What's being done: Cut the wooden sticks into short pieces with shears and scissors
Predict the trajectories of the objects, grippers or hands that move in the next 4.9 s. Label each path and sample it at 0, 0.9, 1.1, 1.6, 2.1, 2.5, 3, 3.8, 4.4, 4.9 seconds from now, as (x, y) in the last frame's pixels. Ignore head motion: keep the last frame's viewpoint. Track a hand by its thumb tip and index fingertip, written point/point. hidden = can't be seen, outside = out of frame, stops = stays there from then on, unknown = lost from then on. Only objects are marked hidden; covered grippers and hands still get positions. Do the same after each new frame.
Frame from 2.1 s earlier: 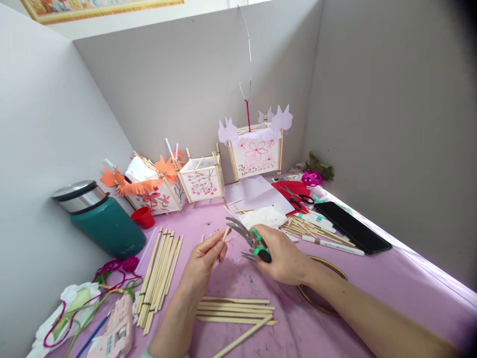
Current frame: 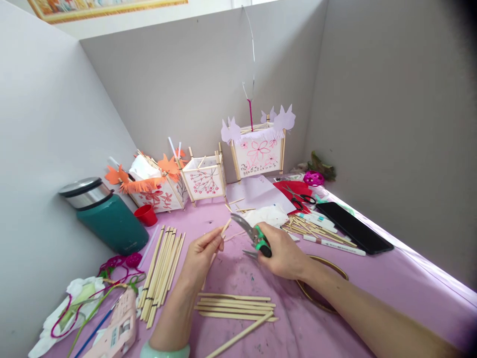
wooden stick: hidden hidden hidden hidden (207, 248) (226, 262) (225, 263) stops
left hand: (219, 235)/(224, 228) (178, 250)/(177, 249) (177, 250)/(177, 249) (178, 252)/(179, 248) (212, 231)/(215, 235) (235, 239)/(237, 231) (235, 241)/(236, 233) (234, 240)/(236, 233) (237, 242)/(238, 234) (238, 241)/(240, 236)

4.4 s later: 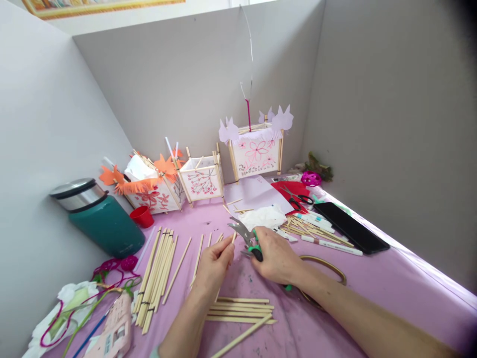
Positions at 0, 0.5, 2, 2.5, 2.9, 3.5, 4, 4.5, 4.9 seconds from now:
wooden stick: (225, 267) (222, 268) (222, 264) (223, 267) (219, 265) (219, 267) (220, 268) (221, 265) (227, 248)
left hand: (236, 243)/(237, 236) (237, 243)/(238, 238) (233, 240)/(234, 230) (233, 239)/(233, 231) (230, 237)/(233, 230) (231, 240)/(233, 232) (232, 239)/(233, 231) (231, 239)/(232, 232) (222, 235)/(223, 240)

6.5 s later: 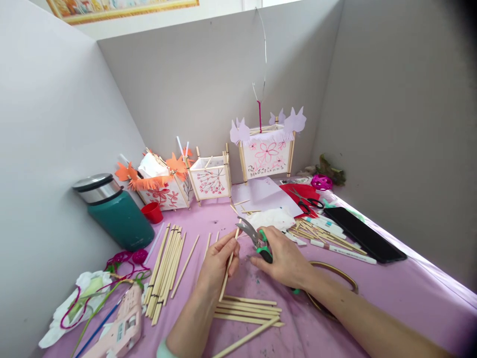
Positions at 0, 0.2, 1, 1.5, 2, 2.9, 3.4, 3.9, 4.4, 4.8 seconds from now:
wooden stick: (229, 265) (230, 266) (234, 271) (232, 270) (234, 272) (228, 271) (236, 275) (226, 264) (228, 270) (229, 271)
right hand: (255, 256)/(258, 243) (257, 255)/(257, 240) (265, 257)/(260, 237) (261, 254)/(259, 240) (260, 257)/(257, 240) (262, 257)/(259, 244) (261, 257)/(258, 243) (262, 252)/(259, 241) (262, 257)/(257, 243) (260, 258)/(258, 244)

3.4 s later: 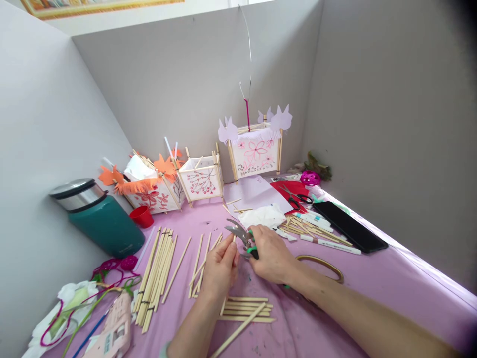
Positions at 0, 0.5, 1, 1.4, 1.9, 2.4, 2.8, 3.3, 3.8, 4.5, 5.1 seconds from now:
green-handled pruning shears: (251, 245) (253, 239) (252, 245) (250, 246) (251, 246) (252, 243) (256, 238) (257, 241) (257, 240) (265, 233) (259, 237)
wooden stick: (228, 274) (216, 265) (219, 270) (220, 272) (220, 271) (221, 269) (197, 259) (226, 247) stops
wooden stick: (177, 270) (177, 270) (177, 270) (177, 270) (177, 270) (177, 270) (177, 270) (175, 272) (180, 263) (198, 260) (200, 260)
left hand: (239, 240)/(234, 231) (227, 236)/(230, 226) (230, 238)/(231, 228) (231, 238)/(232, 229) (231, 237)/(229, 228) (231, 237)/(231, 227) (205, 233)/(206, 234) (184, 249)/(185, 250) (187, 242)/(191, 246) (207, 235)/(212, 227) (211, 236)/(215, 229)
right hand: (253, 255)/(250, 241) (254, 250)/(250, 239) (253, 255)/(249, 242) (252, 256)/(249, 242) (252, 256)/(248, 241) (253, 252)/(252, 244) (257, 248)/(252, 232) (256, 249)/(252, 233) (256, 248)/(251, 231) (254, 236)/(255, 223) (251, 244)/(250, 228)

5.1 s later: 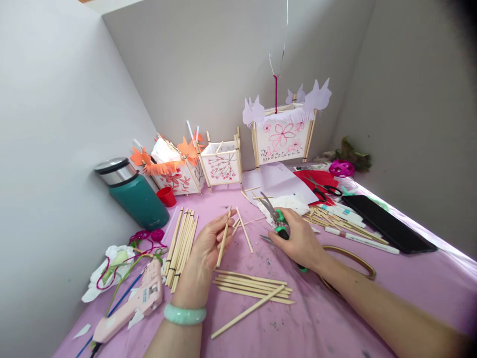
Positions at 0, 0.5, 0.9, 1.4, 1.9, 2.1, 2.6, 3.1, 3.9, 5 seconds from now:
green-handled pruning shears: (280, 224) (275, 229) (274, 232) (272, 232) (270, 231) (272, 231) (271, 232) (272, 228) (271, 232) (270, 233)
wooden stick: (224, 238) (243, 244) (252, 251) (250, 254) (244, 254) (247, 255) (248, 257) (250, 253) (249, 256) (245, 255)
left hand: (232, 218)/(235, 212) (252, 224)/(248, 212) (262, 227)/(255, 216) (260, 227)/(252, 216) (256, 225)/(250, 214) (259, 226)/(251, 215) (261, 229)/(255, 218) (260, 230)/(258, 217) (260, 226)/(255, 215) (255, 226)/(248, 214)
right hand: (272, 230)/(271, 215) (272, 236)/(271, 220) (272, 239)/(270, 223) (272, 240)/(271, 230) (271, 239)/(270, 230) (271, 239)/(269, 225) (271, 241)/(268, 227) (272, 237)/(273, 231) (273, 243)/(272, 230) (271, 243)/(272, 232)

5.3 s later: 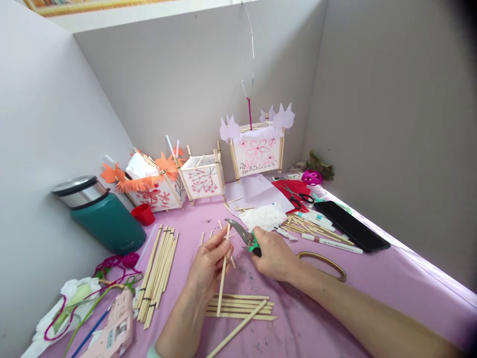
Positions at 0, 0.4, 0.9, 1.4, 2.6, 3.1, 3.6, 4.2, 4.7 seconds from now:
green-handled pruning shears: (253, 243) (251, 245) (253, 238) (266, 234) (260, 235) (258, 238) stops
wooden stick: (224, 270) (224, 272) (225, 260) (225, 235) (231, 257) (231, 262) (225, 266) (226, 267) (219, 261)
left hand: (233, 241)/(231, 226) (235, 239)/(230, 227) (230, 235)/(228, 223) (221, 231)/(223, 232) (238, 249)/(239, 232) (239, 251)/(240, 231) (234, 243)/(234, 227) (236, 245)/(235, 229) (230, 243)/(232, 229)
right hand: (254, 253)/(254, 245) (252, 254)/(252, 243) (253, 247)/(254, 240) (254, 241)/(256, 234) (259, 244)/(261, 237) (257, 249)/(260, 241) (254, 251)/(258, 242) stops

